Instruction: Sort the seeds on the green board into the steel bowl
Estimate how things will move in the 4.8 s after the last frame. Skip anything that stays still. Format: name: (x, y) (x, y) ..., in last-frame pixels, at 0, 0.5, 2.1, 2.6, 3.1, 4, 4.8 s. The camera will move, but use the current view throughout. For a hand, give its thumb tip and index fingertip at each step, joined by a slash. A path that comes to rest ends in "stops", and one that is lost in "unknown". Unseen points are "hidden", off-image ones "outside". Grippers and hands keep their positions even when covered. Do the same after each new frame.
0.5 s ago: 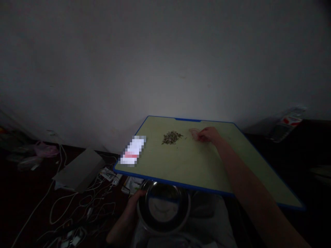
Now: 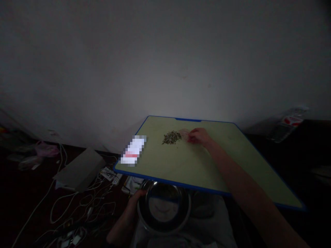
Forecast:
clear pink plastic protractor: (186, 135) (188, 134) (187, 140) (190, 141) stops
right hand: (188, 135)/(189, 135) (192, 131)/(190, 131) (189, 140)/(191, 139) (194, 141)/(195, 140) stops

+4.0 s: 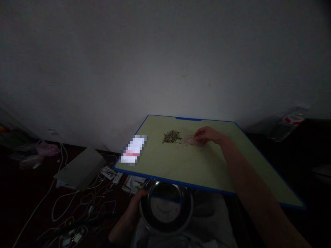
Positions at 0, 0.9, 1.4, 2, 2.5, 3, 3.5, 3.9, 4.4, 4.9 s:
clear pink plastic protractor: (191, 141) (190, 141) (187, 141) (189, 142) (184, 153) (186, 150) (182, 148) (181, 149) (184, 150) (189, 143)
right hand: (195, 140)/(195, 138) (193, 139)/(193, 138) (191, 141)/(192, 139) (193, 143)/(197, 141) (186, 154)/(192, 161) (187, 152)/(190, 158) (184, 150)/(187, 154) (183, 152)/(186, 156) (184, 152)/(189, 158) (190, 146)/(193, 150)

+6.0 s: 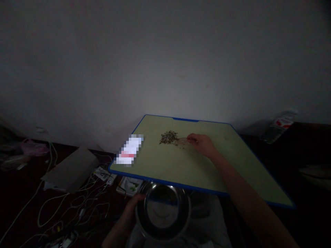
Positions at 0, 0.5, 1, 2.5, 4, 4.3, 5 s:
clear pink plastic protractor: (183, 142) (185, 143) (186, 144) (182, 150) (183, 169) (176, 171) (172, 174)
round steel bowl: (163, 210) (163, 210) (163, 210) (168, 211) (168, 209) (169, 210) (171, 210)
left hand: (146, 195)/(149, 201) (147, 195)/(149, 201) (147, 195)/(149, 199) (150, 197)/(153, 196) (149, 195)/(153, 197) (151, 196)/(154, 198) (153, 197)/(158, 198)
right hand: (189, 140)/(187, 140) (191, 141)/(189, 141) (192, 141)/(190, 142) (187, 149)/(186, 150) (190, 171)/(185, 165) (182, 171)/(176, 166) (179, 173)/(171, 167)

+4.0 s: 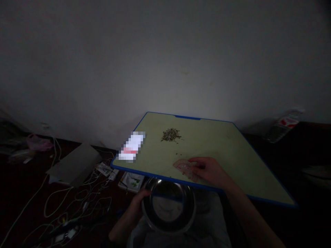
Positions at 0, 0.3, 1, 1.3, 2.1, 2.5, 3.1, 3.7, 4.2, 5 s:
clear pink plastic protractor: (184, 167) (177, 168) (174, 171) (174, 171) (181, 156) (176, 167) (174, 171) (190, 135) (189, 141) (181, 161)
right hand: (191, 168)/(187, 163) (183, 168)/(178, 163) (180, 170)/(173, 164) (181, 170)/(173, 165) (188, 155)/(182, 151) (183, 166)/(177, 162) (182, 170)/(174, 165) (197, 135)/(193, 132) (195, 140)/(191, 137) (187, 157)/(181, 155)

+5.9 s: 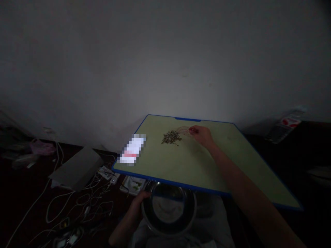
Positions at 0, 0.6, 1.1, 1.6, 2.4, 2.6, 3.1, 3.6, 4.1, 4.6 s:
clear pink plastic protractor: (184, 131) (183, 137) (183, 138) (182, 141) (184, 139) (183, 139) (183, 141) stops
right hand: (191, 131)/(189, 130) (190, 135)/(187, 135) (188, 138)/(185, 138) (187, 140)/(184, 139) (190, 138)/(187, 137) (189, 138)/(187, 138) (188, 140)/(186, 139) stops

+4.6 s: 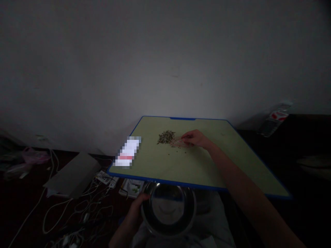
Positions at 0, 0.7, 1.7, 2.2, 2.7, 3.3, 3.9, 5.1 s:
clear pink plastic protractor: (178, 142) (180, 141) (190, 150) (187, 154) (199, 173) (188, 156) (183, 150) (172, 156)
right hand: (183, 141)/(181, 140) (186, 141)/(184, 140) (195, 149)/(194, 151) (194, 155)/(193, 156) (208, 174)/(206, 174) (195, 159)/(193, 159) (190, 150)/(187, 150) (178, 155)/(175, 153)

